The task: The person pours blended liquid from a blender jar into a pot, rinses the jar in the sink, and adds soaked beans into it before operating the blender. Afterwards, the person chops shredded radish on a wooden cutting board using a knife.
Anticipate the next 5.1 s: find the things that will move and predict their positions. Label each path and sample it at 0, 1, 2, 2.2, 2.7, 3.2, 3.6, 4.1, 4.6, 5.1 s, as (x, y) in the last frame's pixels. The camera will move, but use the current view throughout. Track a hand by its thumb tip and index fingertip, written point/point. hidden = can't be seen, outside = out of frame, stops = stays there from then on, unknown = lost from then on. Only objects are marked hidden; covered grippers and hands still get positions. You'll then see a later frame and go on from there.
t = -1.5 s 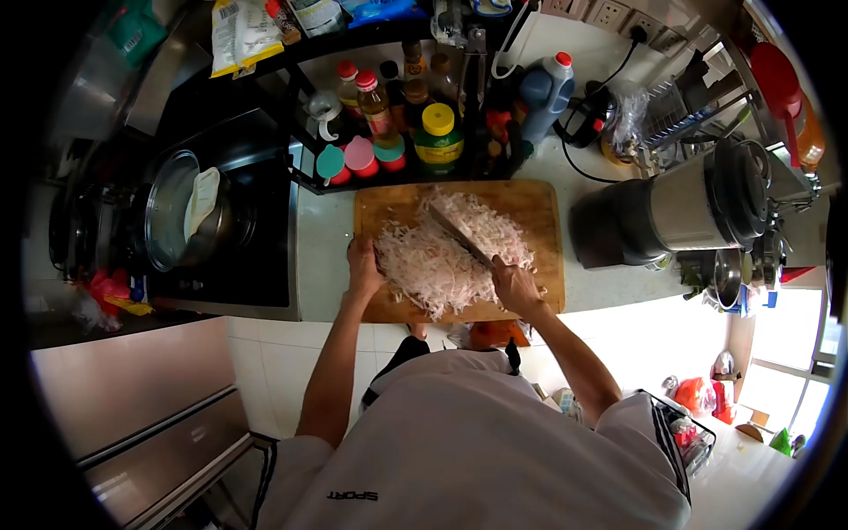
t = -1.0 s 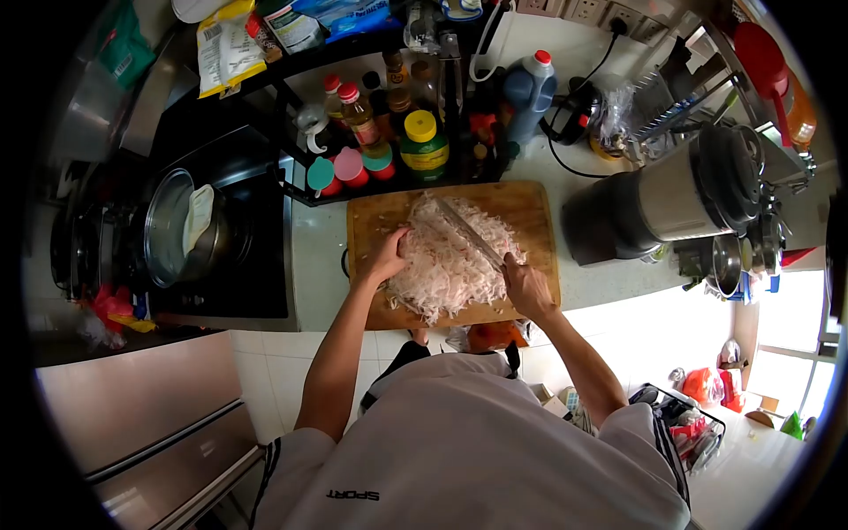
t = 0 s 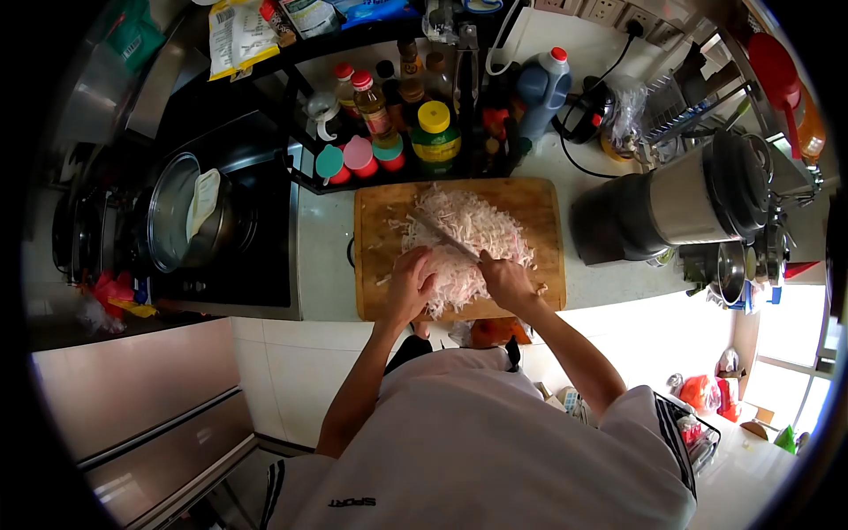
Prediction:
steel kitchen knife: (453, 242) (478, 235) (465, 235) (472, 227) (484, 225) (484, 223) (470, 235) (462, 232) (484, 224) (479, 205)
left hand: (434, 278)/(431, 255) (434, 297)/(409, 263) (446, 281)/(437, 250) (437, 288)/(417, 251) (441, 312)/(404, 275) (455, 270)/(440, 239) (447, 254)/(436, 229) (450, 266)/(453, 255) (379, 262)/(374, 246) (376, 225)/(365, 205)
right hand: (484, 265)/(487, 263) (507, 257)/(510, 257) (492, 258)/(499, 257) (503, 258)/(509, 254) (513, 249)/(517, 246) (515, 253)/(520, 246) (495, 259)/(504, 256) (492, 253)/(498, 251) (515, 255)/(522, 253) (525, 228)/(520, 214)

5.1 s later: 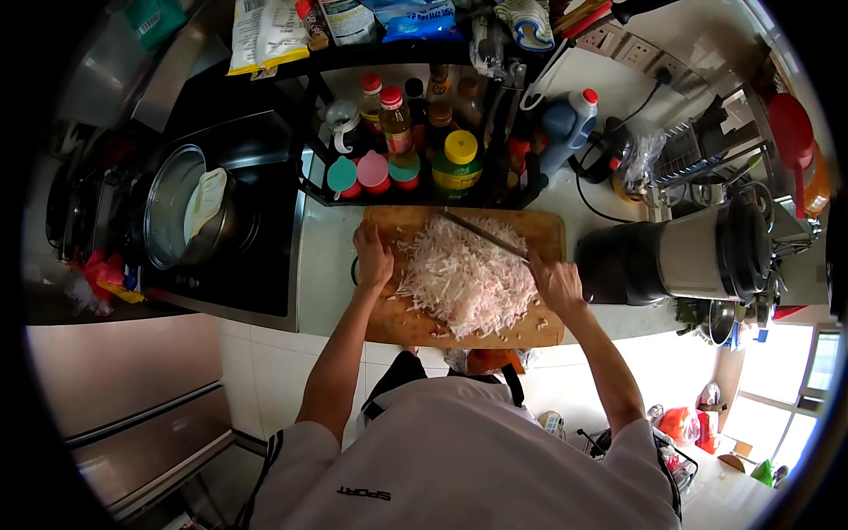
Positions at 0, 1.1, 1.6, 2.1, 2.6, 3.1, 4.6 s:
steel kitchen knife: (494, 240) (468, 221) (434, 231) (438, 288) (432, 300) (476, 324) (560, 318)
left hand: (384, 245)/(376, 224) (412, 289)/(419, 268) (413, 316)/(421, 293) (374, 333)/(378, 313) (356, 333)/(362, 317) (367, 330)/(380, 309) (425, 328)/(443, 312)
right hand: (537, 268)/(533, 253) (508, 229)/(497, 219) (477, 233)/(462, 226) (479, 317)/(478, 313) (449, 324)/(454, 325) (499, 333)/(499, 326) (540, 360)/(555, 339)

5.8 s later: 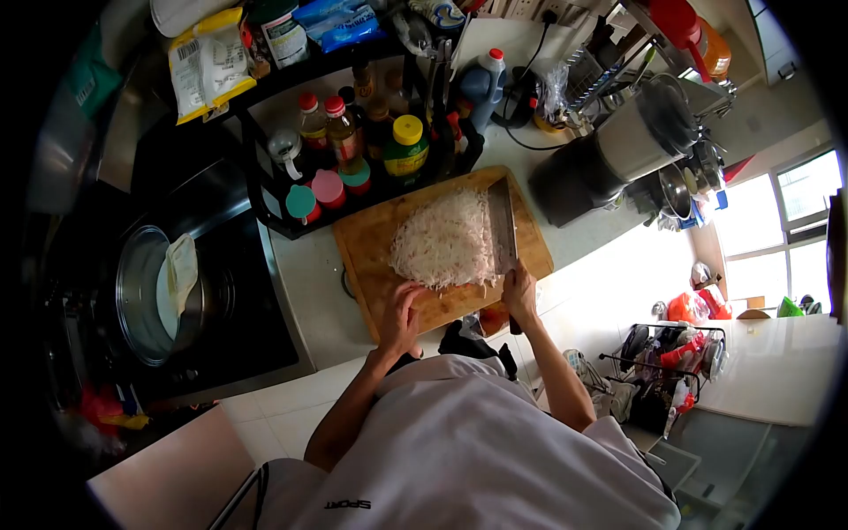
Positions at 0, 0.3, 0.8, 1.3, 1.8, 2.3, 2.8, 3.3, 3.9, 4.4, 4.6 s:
steel kitchen knife: (504, 235) (506, 232) (508, 234) (529, 203) (502, 237) (498, 235) (493, 229) (502, 227) (514, 224) (539, 218) (530, 221)
left hand: (413, 310)/(423, 290) (417, 296)/(427, 276) (476, 214)/(476, 208) (472, 189)/(466, 183) (479, 236)/(480, 227) (483, 259)/(491, 247) (476, 252)/(486, 244) (481, 252)/(486, 244) (488, 255)/(489, 250) (480, 228)/(482, 224) (479, 224)/(480, 220)
right hand: (507, 269)/(508, 266) (508, 269)/(510, 265) (518, 268)/(520, 266) (545, 240)/(543, 230) (524, 274)/(522, 261) (516, 273)/(518, 266) (514, 267)/(516, 258) (519, 266)/(521, 256) (530, 258)/(532, 255) (547, 253)/(549, 251) (535, 257)/(536, 252)

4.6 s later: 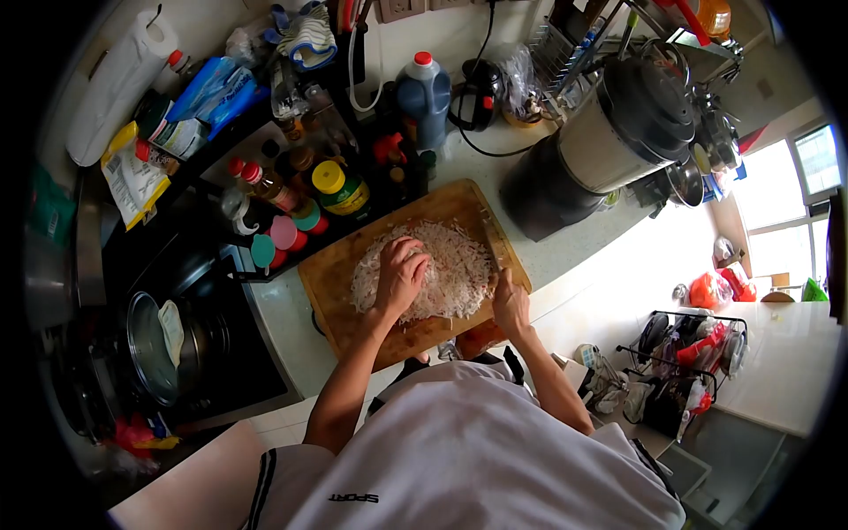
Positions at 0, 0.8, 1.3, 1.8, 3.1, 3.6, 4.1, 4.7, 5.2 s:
steel kitchen knife: (494, 244) (471, 256) (485, 278) (506, 264) (398, 271) (375, 281) (384, 285) (390, 274) (385, 276)
pile of shredded radish: (424, 272) (418, 271) (412, 276) stops
left hand: (424, 263)/(424, 259) (394, 318)/(396, 313) (387, 341)/(388, 336) (411, 350)/(412, 339) (428, 314)/(393, 311) (420, 317)/(376, 315) (422, 318)/(373, 315) (364, 315)/(340, 300) (401, 316)/(393, 292)
right hand: (500, 285)/(503, 280) (489, 289)/(493, 286) (471, 316)/(479, 304) (504, 307)/(511, 285) (455, 287)/(451, 281) (429, 292)/(424, 286) (421, 287)/(423, 285) (429, 278)/(433, 274) (430, 279)/(432, 274)

